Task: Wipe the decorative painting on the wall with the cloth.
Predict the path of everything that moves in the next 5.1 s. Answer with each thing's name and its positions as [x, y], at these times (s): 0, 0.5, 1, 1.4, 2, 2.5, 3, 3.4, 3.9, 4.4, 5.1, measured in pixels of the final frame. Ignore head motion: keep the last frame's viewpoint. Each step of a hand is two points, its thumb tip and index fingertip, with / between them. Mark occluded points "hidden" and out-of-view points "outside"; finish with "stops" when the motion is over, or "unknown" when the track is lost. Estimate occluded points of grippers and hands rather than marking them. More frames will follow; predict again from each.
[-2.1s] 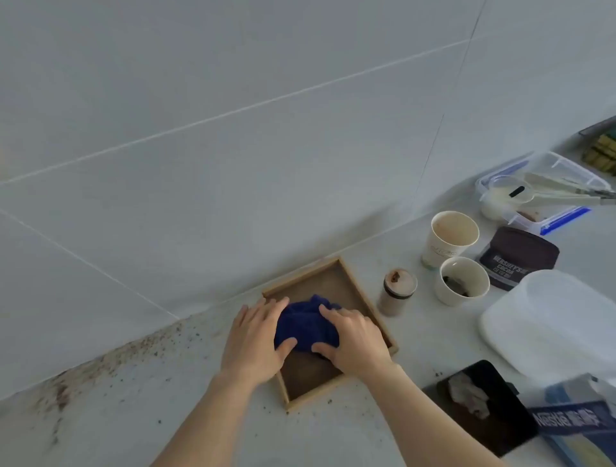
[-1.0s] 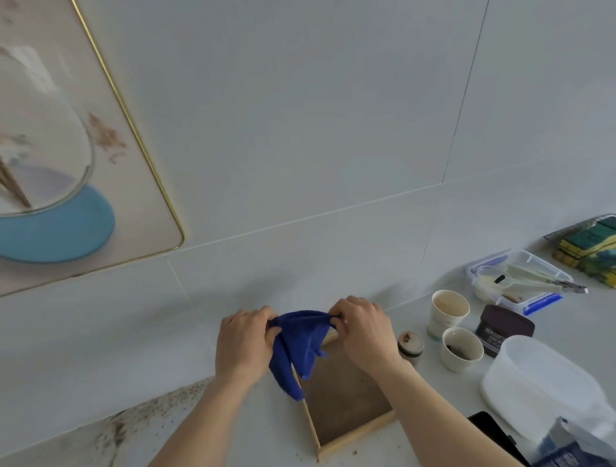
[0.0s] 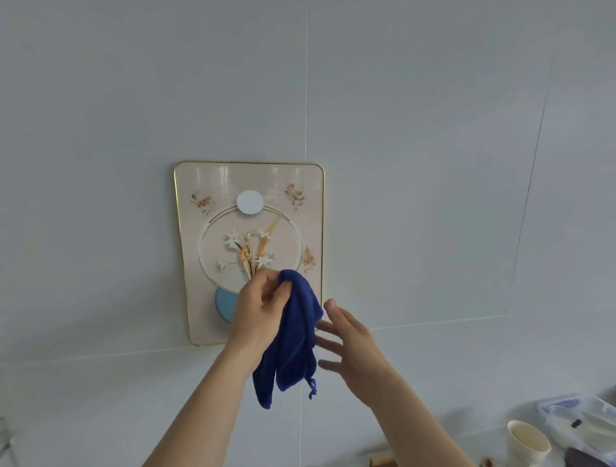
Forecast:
blue cloth: [292, 335] [327, 311] [314, 238] [307, 239] [315, 295] [341, 261] [297, 191] [294, 191] [297, 202] [309, 220] [307, 247]
left hand: [285, 278]/[289, 281] [300, 318]/[310, 304] [280, 261]/[271, 232] [278, 261]/[266, 233] [276, 260]/[266, 233] [275, 258]/[266, 233] [267, 247]/[258, 218] [269, 246]/[258, 218] [268, 248]/[258, 220] [267, 248]/[258, 220] [222, 228]/[205, 197]
right hand: [325, 301]/[312, 313] [333, 283]/[324, 293] [311, 251]/[315, 219] [302, 242]/[305, 224] [316, 305]/[302, 285] [343, 248]/[353, 230] [297, 186]/[303, 169] [276, 196]/[281, 180] [287, 205]/[282, 193] [307, 230]/[297, 213] [303, 226]/[308, 212]

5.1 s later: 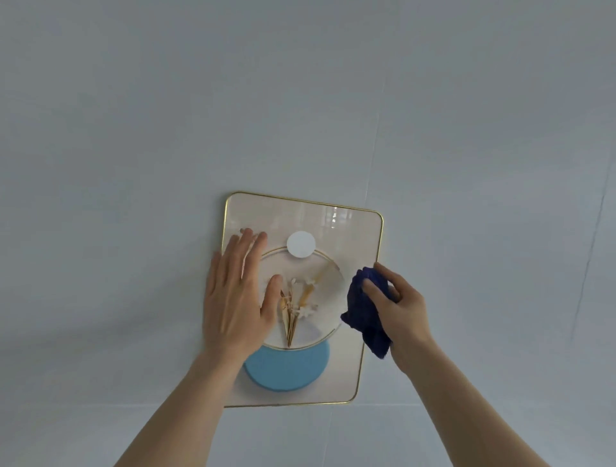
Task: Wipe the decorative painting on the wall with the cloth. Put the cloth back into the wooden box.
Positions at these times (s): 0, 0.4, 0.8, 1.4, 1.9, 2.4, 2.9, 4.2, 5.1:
blue cloth: [368, 308] [272, 222] [259, 227] [247, 248] [275, 221] [248, 259] [281, 297] [308, 404] outside
left hand: [274, 274]/[260, 236] [237, 268]/[211, 233] [231, 272]/[213, 240] [228, 271]/[208, 239] [233, 272]/[210, 240] [226, 271]/[211, 240] [232, 275]/[213, 241] [222, 273]/[212, 242] outside
right hand: [366, 283]/[371, 266] [259, 228]/[272, 201] [245, 230]/[258, 205] [232, 256]/[233, 235] [261, 221]/[264, 207] [235, 268]/[232, 248] [267, 308]/[261, 298] [305, 401]/[301, 398] outside

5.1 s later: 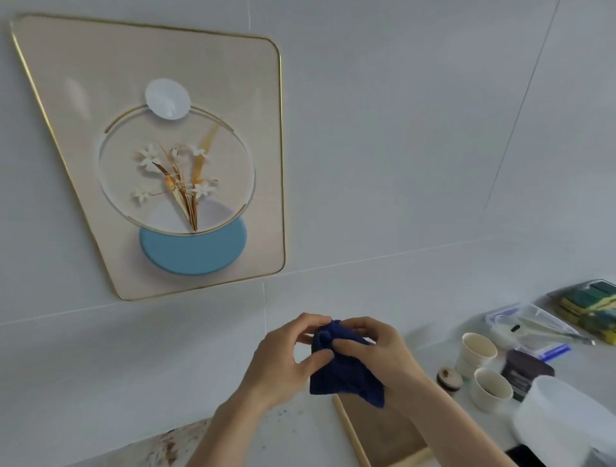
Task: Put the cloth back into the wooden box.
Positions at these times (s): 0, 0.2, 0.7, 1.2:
blue cloth: [343, 364] [373, 378] [404, 394] [394, 420]
left hand: [331, 350]/[334, 324] [355, 352]/[359, 348] [389, 380]/[392, 374] [397, 441]/[385, 410]
right hand: [335, 345]/[338, 330] [376, 365]/[369, 346] [411, 378]/[403, 368] [407, 447]/[395, 416]

